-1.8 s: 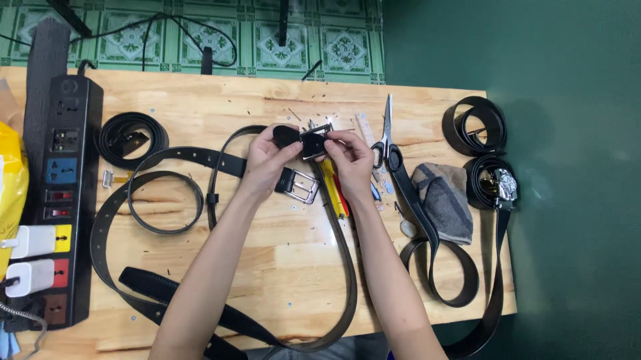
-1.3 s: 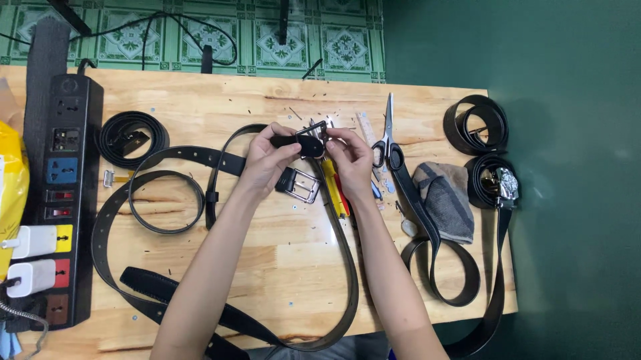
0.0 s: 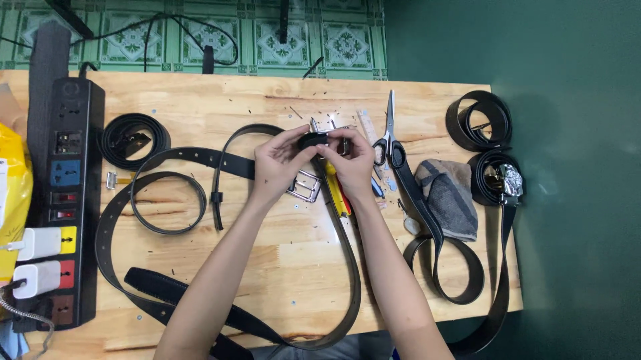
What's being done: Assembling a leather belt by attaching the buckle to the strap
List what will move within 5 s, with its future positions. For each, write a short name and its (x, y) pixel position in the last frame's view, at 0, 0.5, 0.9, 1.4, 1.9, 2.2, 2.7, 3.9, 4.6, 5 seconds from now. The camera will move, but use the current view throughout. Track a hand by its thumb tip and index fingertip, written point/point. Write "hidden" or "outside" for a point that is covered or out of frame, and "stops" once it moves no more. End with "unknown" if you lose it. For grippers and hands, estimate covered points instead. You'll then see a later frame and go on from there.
metal belt buckle: (333, 143) (336, 134) (324, 135) (326, 136) (324, 137) (321, 136) (313, 135) (332, 141) (348, 137) (344, 138)
short black leather strap piece: (311, 141) (310, 138) (301, 136) (307, 136) (312, 139) (314, 140) (304, 137) (261, 128) (295, 141) (310, 146)
left hand: (318, 148)/(308, 125) (304, 138)/(297, 124) (294, 132)/(290, 122) (297, 133)/(293, 124) (305, 139)/(299, 125) (310, 146)/(298, 130) (303, 141)/(289, 127) (284, 140)/(269, 130) (294, 151)/(288, 120) (309, 159)/(307, 127)
right hand: (316, 145)/(330, 132) (326, 140)/(351, 113) (326, 142)/(340, 117) (328, 141)/(332, 134) (326, 142)/(327, 138) (332, 138)/(329, 135) (322, 142)/(326, 136) (342, 140)/(341, 133) (363, 132)/(353, 133) (358, 131)/(350, 131)

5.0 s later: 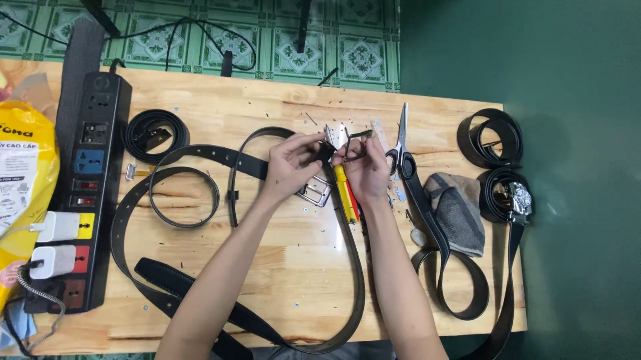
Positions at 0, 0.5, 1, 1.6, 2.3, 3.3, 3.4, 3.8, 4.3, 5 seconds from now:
metal belt buckle: (358, 145) (355, 145) (367, 144) (363, 145) (360, 146) (356, 145) (356, 146) (355, 146) (354, 147) (342, 148)
short black leather strap piece: (324, 151) (326, 137) (327, 145) (327, 145) (327, 149) (329, 158) (329, 159) (329, 159) (331, 157) (319, 155)
left hand: (322, 164)/(323, 132) (325, 152)/(320, 128) (323, 154)/(320, 124) (323, 158)/(328, 133) (319, 149)/(310, 121) (323, 152)/(321, 144) (322, 152)/(320, 144) (321, 152)/(322, 149) (325, 157)/(323, 148) (313, 143)/(320, 137)
right hand: (371, 140)/(364, 139) (367, 140)/(361, 141) (381, 137)/(376, 139) (376, 139)/(371, 139) (372, 140)/(369, 140) (368, 137)/(362, 136) (367, 138)/(363, 136) (366, 138)/(363, 136) (365, 138)/(361, 136) (354, 140)/(350, 136)

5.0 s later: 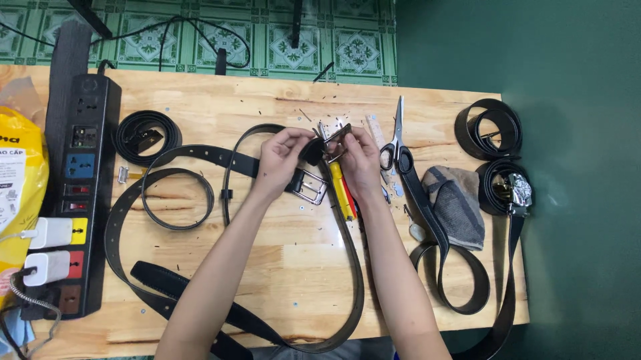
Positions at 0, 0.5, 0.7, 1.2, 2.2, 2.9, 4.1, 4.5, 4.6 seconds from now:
short black leather strap piece: (312, 151) (308, 143) (306, 142) (307, 140) (308, 141) (307, 142) (323, 144) stops
left hand: (306, 139)/(313, 133) (317, 149)/(303, 119) (318, 151)/(308, 131) (313, 147)/(312, 131) (318, 146)/(314, 140) (315, 145)/(313, 135) (318, 147)/(315, 136) (320, 145)/(313, 125) (322, 147)/(314, 126)
right hand: (348, 135)/(344, 131) (347, 135)/(345, 132) (350, 135)/(347, 133) (353, 133)/(350, 134) (353, 131)/(350, 129) (346, 134)/(351, 120) (321, 151)/(331, 125) (335, 141)/(341, 122) (335, 140)/(342, 121)

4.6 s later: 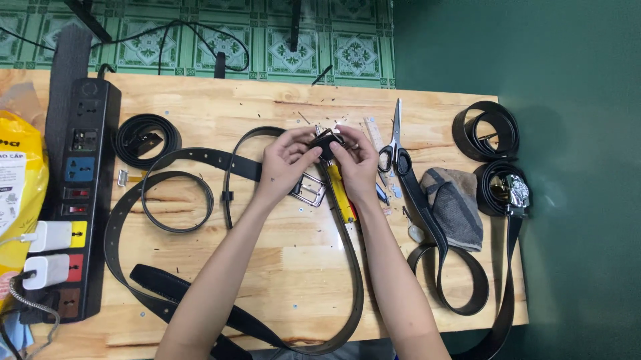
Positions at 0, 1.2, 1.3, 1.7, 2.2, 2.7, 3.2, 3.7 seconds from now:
metal belt buckle: (330, 141) (331, 142) (327, 144) (318, 150) (314, 152) (308, 151) (305, 157) (302, 165)
short black leather strap piece: (322, 146) (331, 148) (328, 148) (325, 147) (319, 147) (313, 148) stops
left hand: (320, 150)/(313, 129) (332, 166)/(317, 128) (335, 170)/(318, 126) (326, 161)/(319, 133) (325, 158)/(315, 136) (324, 156)/(313, 132) (321, 151)/(309, 137) (316, 150)/(307, 141)
right hand: (333, 142)/(340, 124) (335, 143)/(345, 133) (334, 146)/(342, 135) (337, 149)/(340, 134) (331, 147)/(330, 140) (327, 149)/(323, 142) (327, 145)/(321, 140) (332, 141)/(330, 132)

